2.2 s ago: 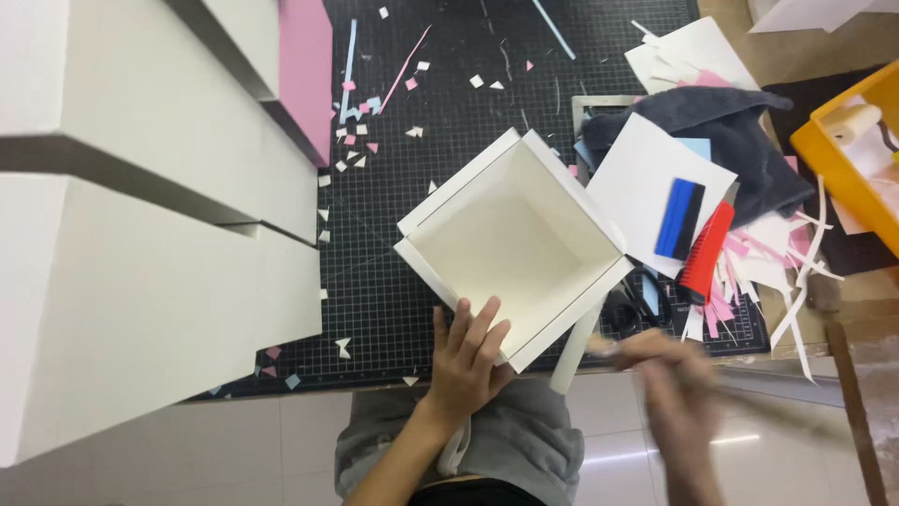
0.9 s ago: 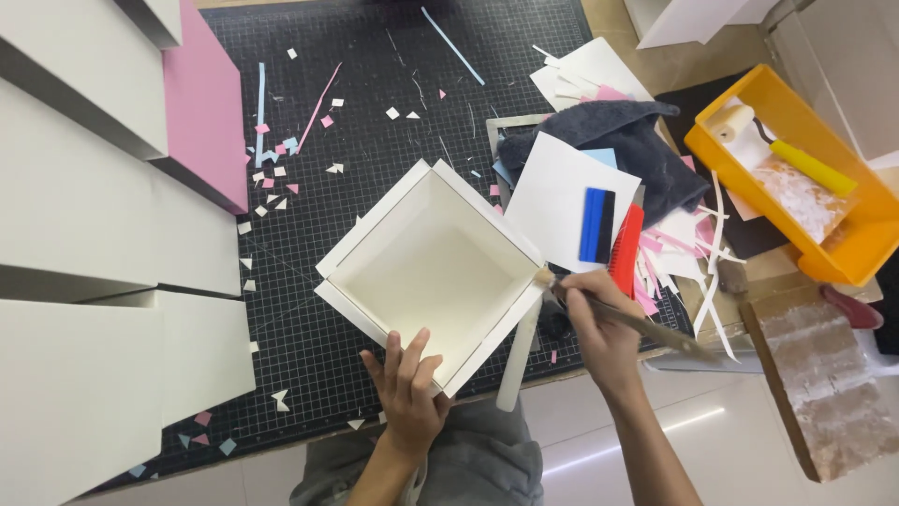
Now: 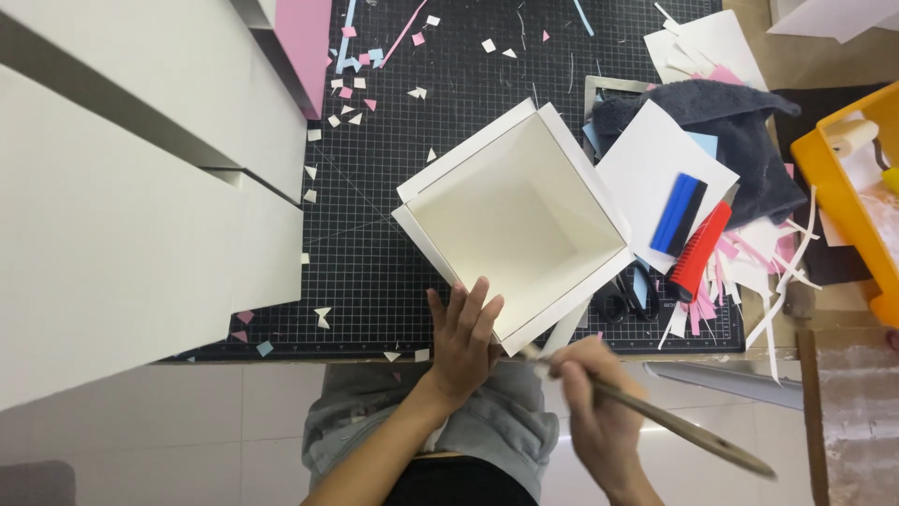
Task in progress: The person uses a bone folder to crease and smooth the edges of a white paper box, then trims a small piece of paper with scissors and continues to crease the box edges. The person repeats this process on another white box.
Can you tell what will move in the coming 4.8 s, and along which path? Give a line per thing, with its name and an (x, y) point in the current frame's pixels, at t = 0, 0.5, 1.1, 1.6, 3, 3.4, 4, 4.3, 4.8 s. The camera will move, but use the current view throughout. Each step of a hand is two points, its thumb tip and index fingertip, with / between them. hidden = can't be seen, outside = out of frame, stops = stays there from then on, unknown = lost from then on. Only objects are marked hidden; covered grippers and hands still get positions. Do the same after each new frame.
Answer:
white paper box: (511, 228) (475, 216) (486, 238) (474, 232) stops
long-handled glue brush: (646, 410) (790, 365) (780, 374) (537, 423) (538, 439) (715, 326) (679, 322) (688, 314) (708, 331)
left hand: (495, 337)/(498, 302) (521, 316)/(515, 317) (454, 390)/(450, 310) (467, 360)/(456, 318) (465, 343)/(433, 309) (474, 341)/(422, 301) stops
right hand: (566, 366)/(551, 372) (748, 331)/(747, 339) (760, 335)/(741, 317) (503, 393)/(504, 379) (489, 406)/(482, 396) (656, 279)/(643, 286) (637, 283)/(628, 290) (638, 286)/(628, 293) (640, 286)/(623, 301)

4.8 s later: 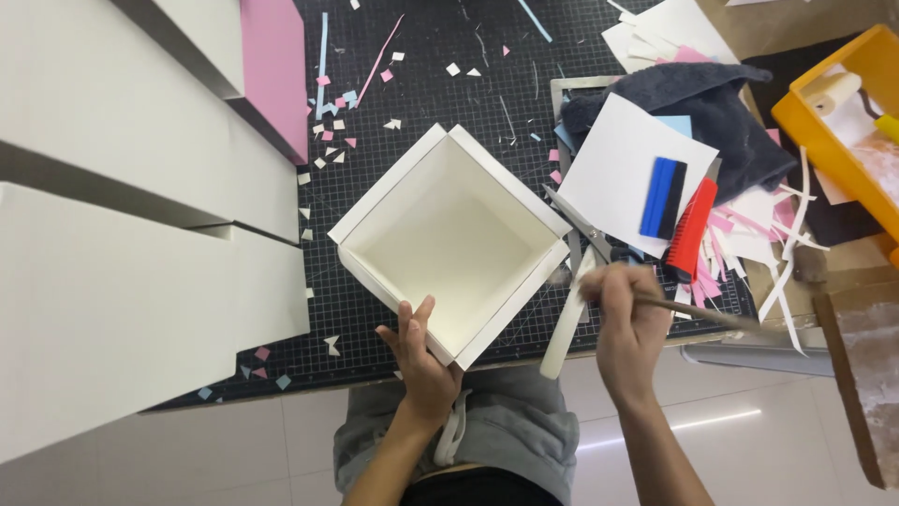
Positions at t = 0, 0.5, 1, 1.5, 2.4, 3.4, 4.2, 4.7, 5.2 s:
white paper box: (449, 246) (439, 245) (447, 219) (443, 213) (443, 221) (456, 215) (449, 222) stops
long-handled glue brush: (681, 308) (847, 306) hidden hidden hidden hidden hidden hidden hidden
white bone folder: (567, 318) (567, 318) (567, 318) (587, 319) (588, 283) (656, 284) stops
left hand: (463, 347)/(411, 324) (449, 344)/(402, 305) (503, 326)/(510, 257) (533, 247)/(570, 176) (528, 275)/(547, 172) (499, 302)/(559, 211) (518, 271)/(520, 278) (444, 302)/(450, 304) (411, 312)/(420, 310)
right hand: (612, 274)/(597, 291) (771, 241)/(745, 263) (821, 242)/(838, 215) (569, 315)/(611, 267) (590, 310)/(581, 261) (562, 301)/(541, 292) (545, 271)/(536, 273) (530, 282)/(521, 289) (487, 291)/(471, 295)

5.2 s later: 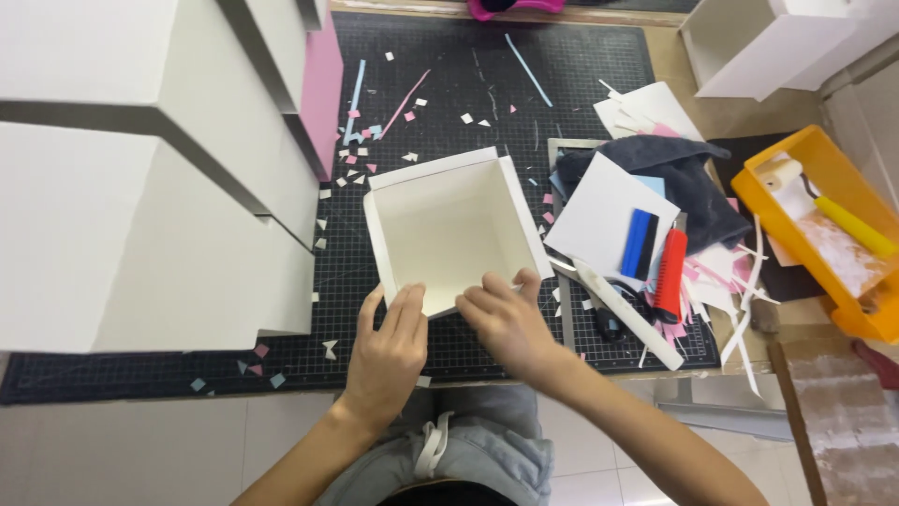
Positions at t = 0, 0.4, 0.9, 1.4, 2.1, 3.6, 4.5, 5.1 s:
white paper box: (454, 233) (451, 227) (450, 228) (431, 204) (438, 203) (442, 206) (440, 207) (436, 211)
white bone folder: (628, 313) (628, 313) (628, 313) (623, 282) (485, 329) (535, 287) (495, 318) (534, 283)
left hand: (414, 310)/(421, 310) (410, 309)/(421, 317) (420, 296)/(416, 253) (394, 262)/(332, 198) (439, 288)/(352, 212) (443, 290)/(358, 215) (440, 286)/(359, 217) (432, 283)/(356, 215)
right hand: (480, 303)/(466, 305) (687, 197)/(704, 177) (669, 230)/(679, 220) (616, 291)/(617, 262) (455, 316)/(450, 301) (510, 269)/(510, 252) (470, 308)/(458, 287) (513, 269)/(510, 254)

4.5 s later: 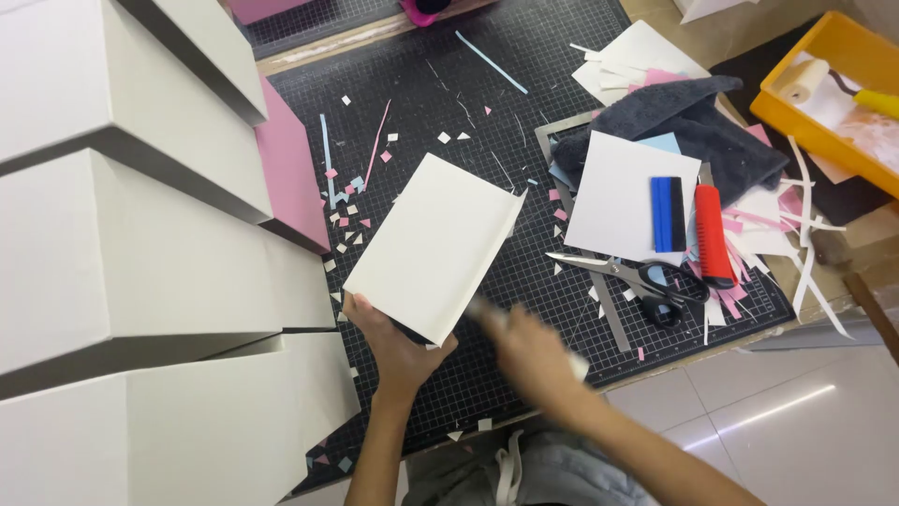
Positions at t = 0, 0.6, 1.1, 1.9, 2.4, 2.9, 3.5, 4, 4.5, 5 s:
white paper box: (434, 249) (431, 253) (430, 249) hidden hidden hidden hidden (435, 247) (430, 237) (495, 279)
white bone folder: (527, 337) (553, 294) (538, 323) (505, 359) (508, 367) (503, 357) (528, 331) (500, 373) (497, 351) (675, 397)
right hand: (498, 333)/(479, 315) (529, 284)/(521, 267) (507, 314)/(502, 304) (477, 349)/(476, 346) (480, 356)/(479, 358) (484, 351)/(474, 343) (504, 315)/(504, 296) (485, 366)/(477, 371) (495, 351)/(487, 357) (683, 383)/(647, 385)

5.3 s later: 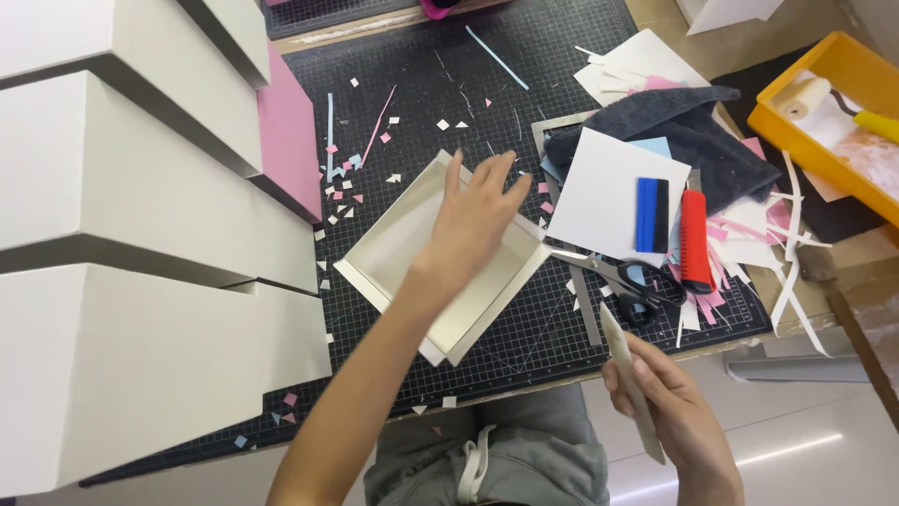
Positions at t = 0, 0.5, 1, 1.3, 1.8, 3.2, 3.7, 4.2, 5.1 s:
white paper box: (444, 257) (442, 257) (431, 261) (436, 257) (435, 255) (435, 260) (434, 260) (427, 252) (442, 253)
white bone folder: (632, 382) (592, 335) (506, 402) (610, 297) (579, 294) (579, 294) (582, 297) (459, 312) (583, 257)
left hand: (474, 217)/(527, 176) (516, 310)/(547, 234) (495, 246)/(542, 238) (500, 319)/(540, 239) (489, 326)/(535, 245) (406, 339)/(408, 341) (444, 364)/(426, 322) (453, 335)/(420, 301) (437, 238)/(413, 185)
right hand: (637, 365)/(610, 329) (563, 330)/(569, 298) (471, 384)/(466, 361) (589, 276)/(588, 261) (521, 313)/(493, 306) (458, 319)/(453, 323) (572, 306)/(582, 282) (463, 356)/(461, 293) (578, 277)/(596, 228)

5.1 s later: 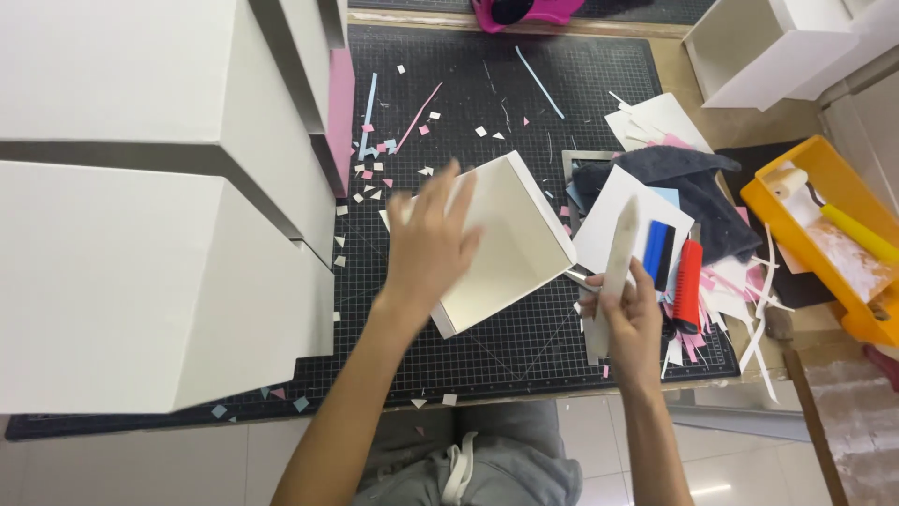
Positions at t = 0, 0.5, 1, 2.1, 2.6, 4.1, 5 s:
white paper box: (485, 245) (458, 178) (463, 177) (458, 172) (455, 172) (461, 183) (483, 178)
white bone folder: (614, 274) (581, 328) (534, 271) (502, 303) (538, 271) (536, 280) (477, 308)
left hand: (480, 230)/(475, 174) (463, 213)/(509, 120) (517, 210)/(497, 120) (515, 210)/(488, 120) (513, 210)/(484, 125) (512, 216)/(493, 129) (501, 221)/(514, 130)
right hand: (606, 292)/(627, 251) (572, 339)/(579, 300) (522, 268)/(516, 251) (477, 293)/(471, 272) (521, 255)/(519, 239) (519, 269)/(513, 245) (449, 284)/(457, 294)

